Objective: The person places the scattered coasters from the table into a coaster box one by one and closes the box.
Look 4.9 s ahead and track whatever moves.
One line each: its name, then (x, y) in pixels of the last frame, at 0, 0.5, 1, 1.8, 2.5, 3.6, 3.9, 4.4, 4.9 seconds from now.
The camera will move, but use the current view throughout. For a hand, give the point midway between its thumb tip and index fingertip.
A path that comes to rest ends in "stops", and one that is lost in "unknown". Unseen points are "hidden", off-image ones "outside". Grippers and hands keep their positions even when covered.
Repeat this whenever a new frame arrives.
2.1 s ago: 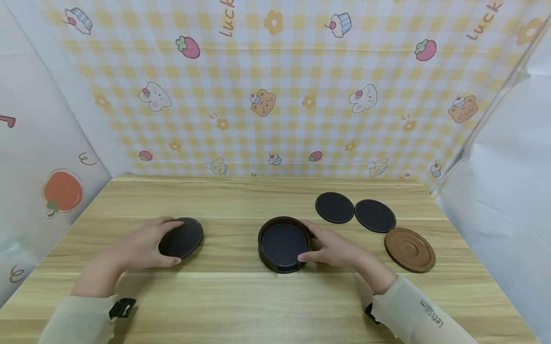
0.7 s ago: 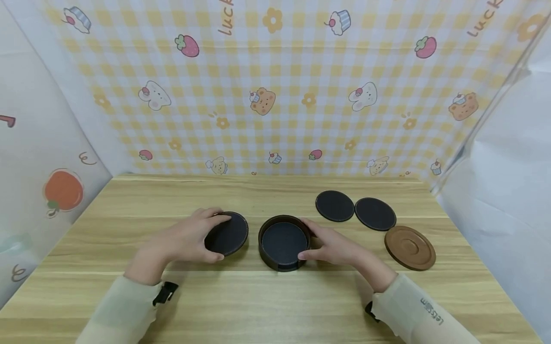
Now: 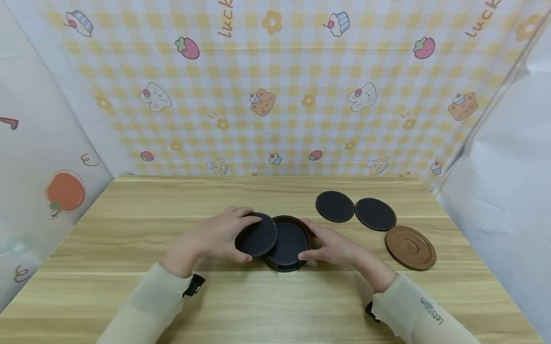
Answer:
black round coaster: (256, 235) (278, 234) (288, 237) (289, 239) (283, 244) stops
left hand: (255, 239) (275, 238) (285, 241) (286, 243) (275, 236) stops

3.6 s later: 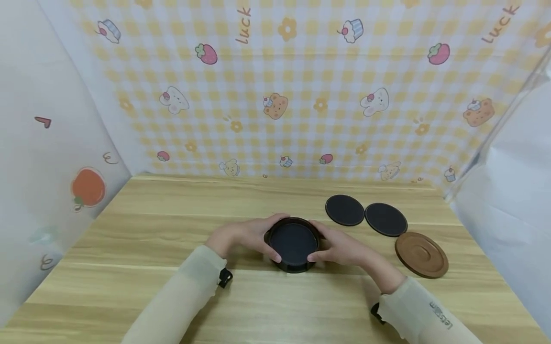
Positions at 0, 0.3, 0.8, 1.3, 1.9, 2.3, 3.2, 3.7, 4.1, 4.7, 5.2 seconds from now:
black round coaster: (344, 210) (344, 210) (344, 210) (342, 208) (341, 209) (341, 208) (341, 210) (340, 208) (334, 211) (311, 228) (296, 238)
right hand: (305, 237) (307, 238) (325, 223) (332, 210) (331, 208) (335, 208) (334, 212) (332, 209) (326, 214) (303, 233) (288, 245)

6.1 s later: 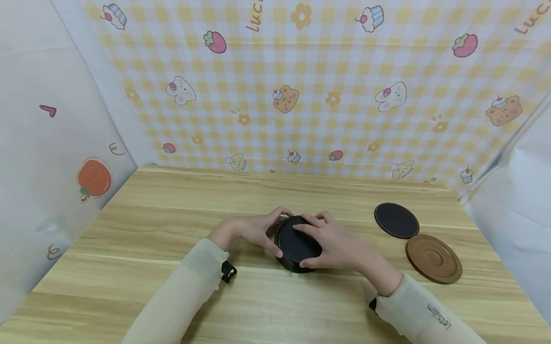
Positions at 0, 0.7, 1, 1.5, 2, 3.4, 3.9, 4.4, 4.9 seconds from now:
right hand: (292, 246) (292, 245) (297, 243) (320, 237) (358, 220) (388, 221) (386, 222) (387, 220) (382, 221)

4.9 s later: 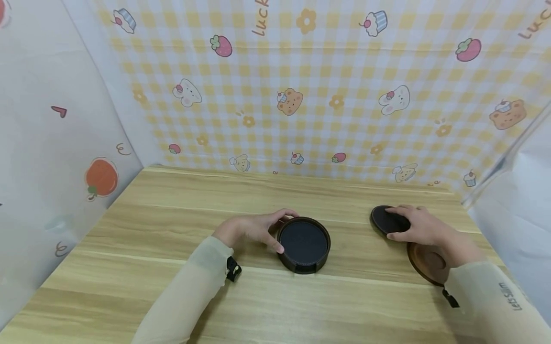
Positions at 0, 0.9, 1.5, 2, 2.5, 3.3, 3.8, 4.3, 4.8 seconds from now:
black round coaster: (392, 222) (373, 224) (358, 226) (347, 228) (337, 230) (311, 235) (304, 239) stops
right hand: (385, 224) (366, 227) (351, 231) (341, 234) (329, 235) (304, 241) (296, 245) stops

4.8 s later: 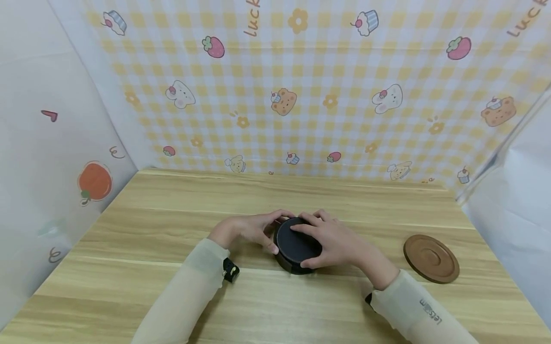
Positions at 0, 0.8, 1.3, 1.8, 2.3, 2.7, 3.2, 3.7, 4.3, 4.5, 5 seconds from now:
brown round box lid: (431, 258) (431, 258) (431, 258) (431, 258) (430, 260) (430, 260) (426, 262) (409, 257) (390, 250) (381, 247) (361, 243)
right hand: (291, 247) (323, 246) (377, 247) (416, 253) (423, 266) (422, 266) (418, 265) (405, 263) (385, 258) (377, 256) (359, 252)

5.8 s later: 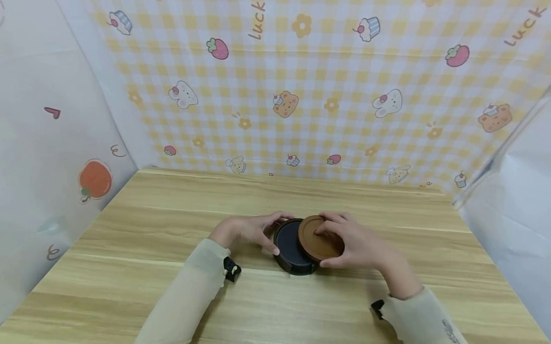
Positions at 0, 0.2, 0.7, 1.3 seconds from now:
brown round box lid: (322, 238) (312, 239) (298, 241) (298, 241)
right hand: (315, 252) (306, 253) (292, 254) (292, 253)

